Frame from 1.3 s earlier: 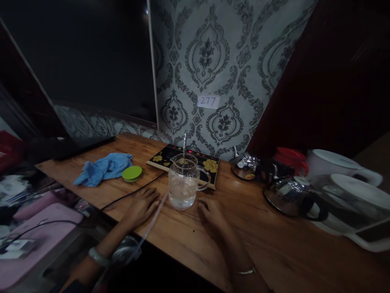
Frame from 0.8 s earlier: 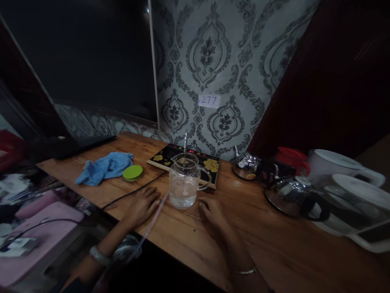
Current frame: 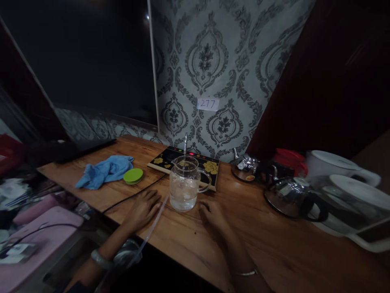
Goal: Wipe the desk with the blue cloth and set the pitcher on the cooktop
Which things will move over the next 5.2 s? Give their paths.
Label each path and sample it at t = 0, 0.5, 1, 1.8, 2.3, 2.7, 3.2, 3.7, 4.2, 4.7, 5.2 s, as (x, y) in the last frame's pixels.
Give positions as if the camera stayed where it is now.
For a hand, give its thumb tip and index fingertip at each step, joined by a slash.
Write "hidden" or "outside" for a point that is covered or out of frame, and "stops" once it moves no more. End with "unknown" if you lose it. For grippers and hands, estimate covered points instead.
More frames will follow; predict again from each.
left hand: (159, 204)/(162, 199) (159, 203)/(165, 194) (161, 205)/(167, 192) (165, 200)/(168, 189) (165, 200)/(169, 188) (164, 201)/(169, 189) (163, 203)/(171, 193) (163, 202)/(171, 193) (162, 204)/(170, 195) (166, 199)/(171, 188) (169, 194)/(175, 186)
right hand: (201, 205)/(195, 207) (207, 209)/(201, 204) (216, 242)/(218, 224) (196, 235)/(201, 216) (176, 247)/(182, 221) (182, 232)/(190, 211) (199, 226)/(207, 210) (190, 234)/(196, 214) (192, 219)/(200, 204) (192, 224)/(199, 207) (192, 225)/(198, 208)

